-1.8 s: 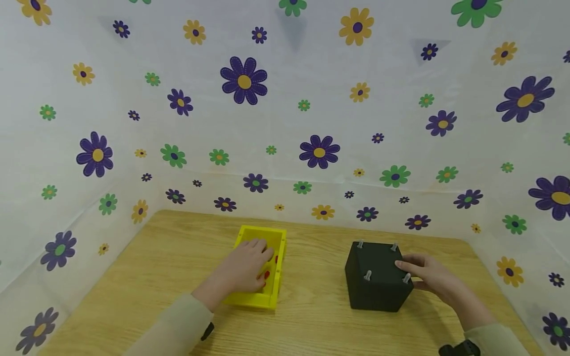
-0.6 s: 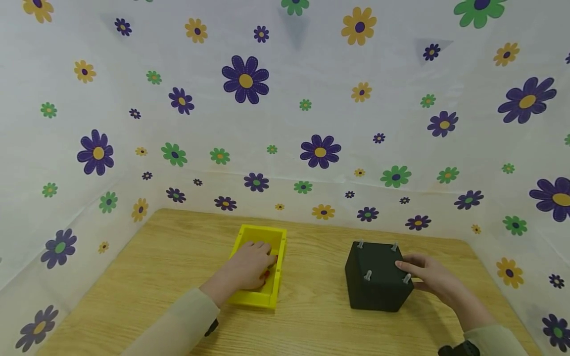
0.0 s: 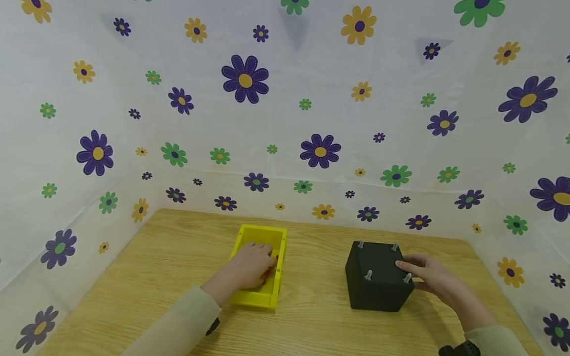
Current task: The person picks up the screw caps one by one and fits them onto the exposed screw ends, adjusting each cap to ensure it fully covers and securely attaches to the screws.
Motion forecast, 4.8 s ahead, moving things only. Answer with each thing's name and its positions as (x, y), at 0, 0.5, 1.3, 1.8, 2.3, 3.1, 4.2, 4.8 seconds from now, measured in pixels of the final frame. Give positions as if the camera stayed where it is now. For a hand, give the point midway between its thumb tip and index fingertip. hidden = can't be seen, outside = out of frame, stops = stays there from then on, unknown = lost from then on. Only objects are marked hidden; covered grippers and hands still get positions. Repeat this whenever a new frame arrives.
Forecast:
small red screw cap: hidden hidden (267, 257) (272, 253) (276, 252) (287, 248) (298, 245) (311, 243)
left hand: (262, 266) (263, 262) (263, 252) (267, 249) (271, 247) (278, 246) (290, 242) (302, 240)

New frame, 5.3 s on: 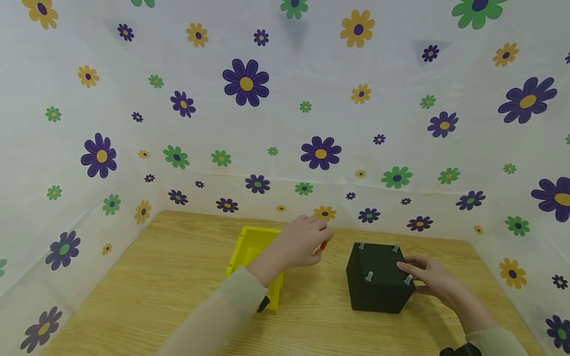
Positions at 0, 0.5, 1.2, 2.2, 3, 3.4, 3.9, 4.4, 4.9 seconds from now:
small red screw cap: (323, 245) (330, 247) (338, 249) (354, 242) (363, 240) stops
left hand: (313, 241) (319, 243) (328, 243) (343, 236) (351, 234) (353, 233) (354, 233) (352, 235) (351, 239)

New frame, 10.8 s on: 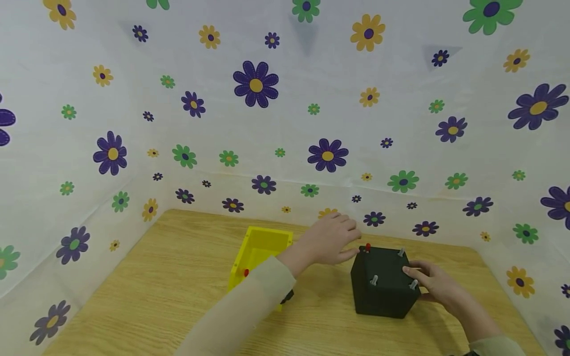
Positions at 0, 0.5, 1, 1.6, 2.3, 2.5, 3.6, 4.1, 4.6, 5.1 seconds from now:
left hand: (345, 240) (338, 238) (331, 236) (322, 237) (307, 237) (305, 235) (283, 237) (275, 242) (270, 248) (266, 254)

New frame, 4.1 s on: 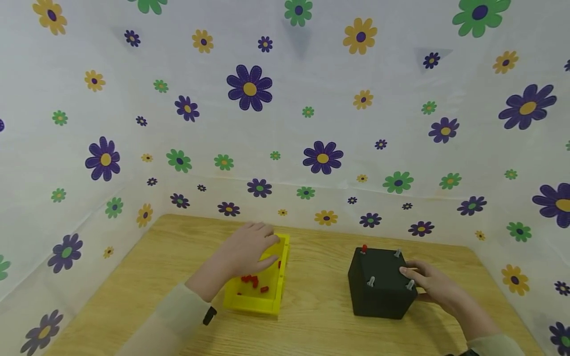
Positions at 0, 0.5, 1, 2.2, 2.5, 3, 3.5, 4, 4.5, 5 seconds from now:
left hand: (271, 245) (266, 251) (263, 258) (252, 269) (252, 268) (251, 271) (252, 272) (250, 274) stops

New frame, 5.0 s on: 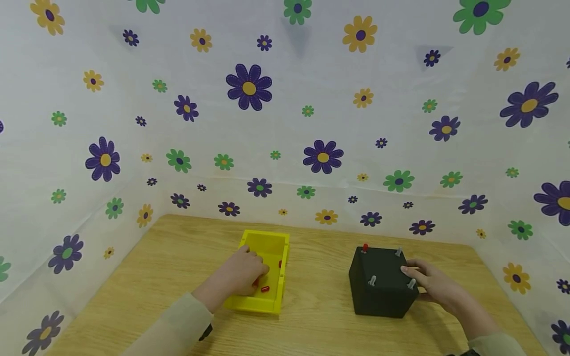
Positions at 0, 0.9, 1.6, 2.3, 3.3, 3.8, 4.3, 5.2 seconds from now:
small red screw cap: (256, 283) (257, 277) (257, 274) (259, 270) (262, 267) (262, 260) (263, 259) (270, 256)
left hand: (251, 278) (253, 271) (254, 268) (256, 265) (257, 263) (256, 258) (258, 257) (262, 255)

